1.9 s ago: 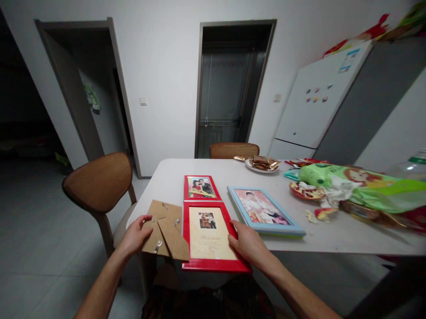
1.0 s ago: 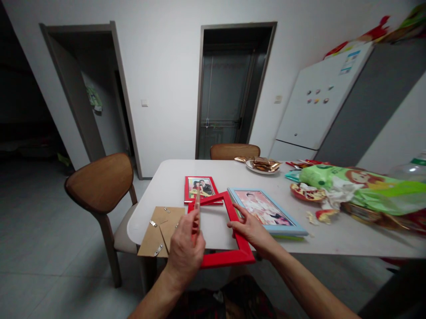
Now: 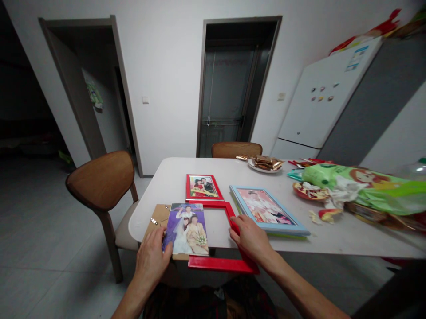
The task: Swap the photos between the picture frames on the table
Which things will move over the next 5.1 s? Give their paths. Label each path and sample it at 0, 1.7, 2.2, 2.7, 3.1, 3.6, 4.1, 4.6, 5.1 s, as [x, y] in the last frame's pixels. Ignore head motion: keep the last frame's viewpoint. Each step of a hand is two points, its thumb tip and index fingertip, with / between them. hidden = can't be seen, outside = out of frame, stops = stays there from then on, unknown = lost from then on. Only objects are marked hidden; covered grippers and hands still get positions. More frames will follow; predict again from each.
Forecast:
brown backing board: [158, 223] [158, 223] [158, 223] [158, 223] [165, 228] [209, 224] [226, 232] [233, 215] [232, 235]
purple wedding photo with beige back: [187, 229] [218, 228] [220, 230] [217, 231] [213, 233] [202, 221] stops
left hand: [167, 241]/[168, 229] [207, 259]/[205, 232] [212, 263]/[207, 239] [188, 266]/[190, 233] [150, 249]/[159, 228] [186, 233]/[195, 222] [224, 269]/[219, 239] [224, 272]/[216, 228] [208, 270]/[205, 228]
right hand: [232, 228]/[230, 223] [230, 219]/[221, 216] [230, 219]/[226, 216] [226, 221]/[229, 220] [221, 222]/[222, 211] [228, 212]/[221, 203] [232, 246]/[222, 230] [243, 227]/[235, 212] [238, 241]/[229, 229]

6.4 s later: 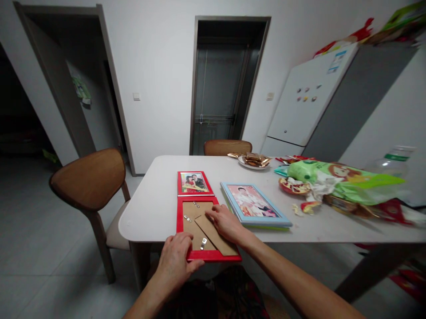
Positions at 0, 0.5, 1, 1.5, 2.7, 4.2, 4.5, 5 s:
red picture frame: [204, 228] [204, 229] [205, 230] [203, 228] [201, 228] [254, 193] [253, 195] [252, 197]
right hand: [213, 217]/[207, 215] [217, 221]/[215, 221] [212, 237]/[208, 232] [203, 245]/[196, 238] [197, 202]/[198, 203] [275, 190]/[272, 189] [268, 192]/[266, 188] [232, 205]/[225, 196]

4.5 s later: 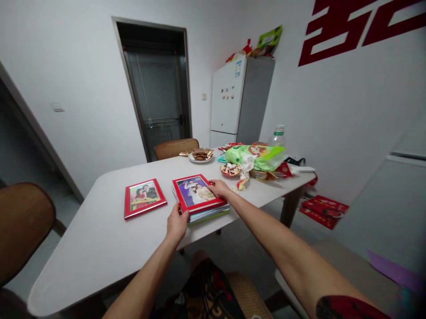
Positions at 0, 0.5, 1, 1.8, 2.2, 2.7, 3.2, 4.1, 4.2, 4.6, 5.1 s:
red picture frame: [144, 197] [145, 197] [144, 234] [139, 241] [144, 247] [144, 248] [144, 248] [144, 249] [144, 249] [144, 247] [146, 252]
brown backing board: hidden hidden hidden [116, 249] [123, 253] [120, 251] [127, 253] [126, 256] [127, 255] [124, 252] [116, 243]
photo of couple in red dress and dark suit: [144, 195] [145, 195] [145, 230] hidden hidden hidden hidden hidden hidden hidden hidden
left hand: [189, 210]/[186, 201] [155, 215]/[149, 203] [154, 271]/[158, 251] [110, 279]/[99, 260] [126, 293]/[118, 267] [133, 296]/[130, 275] [134, 295]/[132, 271] [133, 296]/[129, 280] [133, 296]/[128, 284] [135, 292]/[130, 279] [124, 264]/[121, 246]
right hand: [209, 186]/[208, 182] [173, 214]/[166, 206] [166, 245]/[161, 228] [142, 255]/[138, 239] [147, 262]/[140, 250] [132, 262]/[130, 262] [128, 237]/[132, 237] [161, 231]/[159, 236] [160, 229]/[158, 234] [147, 245]/[151, 240] [141, 241]/[141, 231]

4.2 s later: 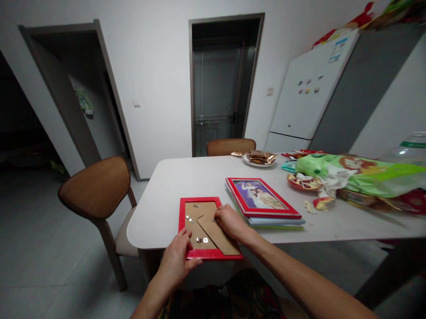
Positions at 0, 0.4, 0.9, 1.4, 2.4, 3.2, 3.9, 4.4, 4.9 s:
red picture frame: [206, 228] [206, 226] [210, 231] [207, 224] [210, 221] [209, 228] stops
brown backing board: [204, 226] [203, 222] [203, 213] [162, 223] [155, 227] stops
photo of couple in red dress and dark suit: hidden hidden hidden [205, 221] [202, 209] [181, 224] [181, 217] [198, 216] [208, 222]
left hand: [197, 261]/[194, 250] [198, 259]/[195, 247] [194, 233]/[190, 218] [150, 226]/[148, 217] [211, 230]/[217, 212] [165, 238]/[164, 228] [184, 242]/[188, 219] [187, 218]/[185, 211] [200, 246]/[199, 228]
right hand: [218, 217]/[214, 220] [209, 225]/[210, 223] [207, 220]/[206, 212] [223, 222]/[221, 214] [219, 210]/[221, 194] [226, 223]/[225, 218] [190, 213]/[192, 197] [211, 214]/[206, 205] [219, 212]/[211, 206]

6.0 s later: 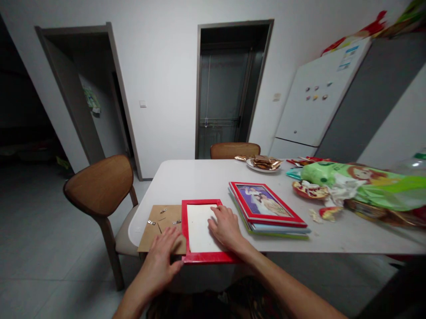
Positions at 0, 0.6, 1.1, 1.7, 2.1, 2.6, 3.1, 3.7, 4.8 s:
brown backing board: [162, 226] [170, 220] [207, 226] [207, 226] [210, 229] [210, 230] [209, 230] [206, 229] [205, 225]
photo of couple in red dress and dark suit: [206, 228] [212, 222] hidden hidden hidden hidden hidden hidden hidden
left hand: [178, 258]/[182, 232] [169, 244]/[167, 230] [204, 248]/[204, 236] [208, 263]/[202, 243] [209, 264]/[201, 235] [208, 267]/[202, 237] [209, 269]/[203, 247] [210, 269]/[203, 241] [203, 262]/[199, 247]
right hand: [209, 219]/[210, 209] [189, 241]/[182, 223] [225, 245]/[217, 232] [219, 222]/[218, 219] [219, 225]/[221, 228] [222, 227]/[223, 228] [202, 211]/[201, 214] [199, 205]/[200, 204] [214, 250]/[204, 252]

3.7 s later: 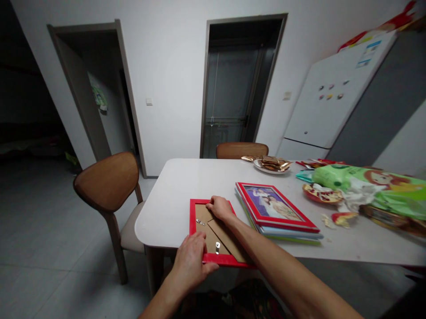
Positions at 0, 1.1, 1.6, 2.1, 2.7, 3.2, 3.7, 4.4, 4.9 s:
red picture frame: [274, 206] [274, 206] [274, 206] [274, 206] [274, 206] [274, 206] [274, 206] [217, 199] [212, 196]
red picture frame: [217, 232] [213, 227] [213, 229] [213, 228] [211, 223] [244, 196] [279, 202] [219, 182] [212, 179]
brown backing board: [216, 230] [212, 224] [213, 224] [212, 224] [212, 222] hidden hidden hidden hidden
photo of couple in red dress and dark suit: hidden hidden hidden hidden hidden [245, 193] [278, 200] [220, 180] [212, 177]
stack of light blue and green picture frames: [286, 235] [286, 235] [286, 235] [286, 235] [286, 235] [286, 235] [286, 235] [220, 204] [213, 200]
left hand: [216, 270]/[209, 241] [209, 262]/[205, 247] [208, 263]/[206, 239] [209, 264]/[205, 248] [213, 252]/[217, 237] [232, 202]/[217, 191] [267, 215]/[258, 202] [209, 201]/[208, 190] [197, 194]/[190, 184]
right hand: [205, 205]/[206, 204] [221, 251]/[211, 253] [213, 248]/[210, 248] [215, 252]/[211, 256] [243, 227]/[236, 218] [262, 205]/[253, 201] [298, 202]/[290, 199] [234, 187]/[234, 186] [232, 182]/[232, 177]

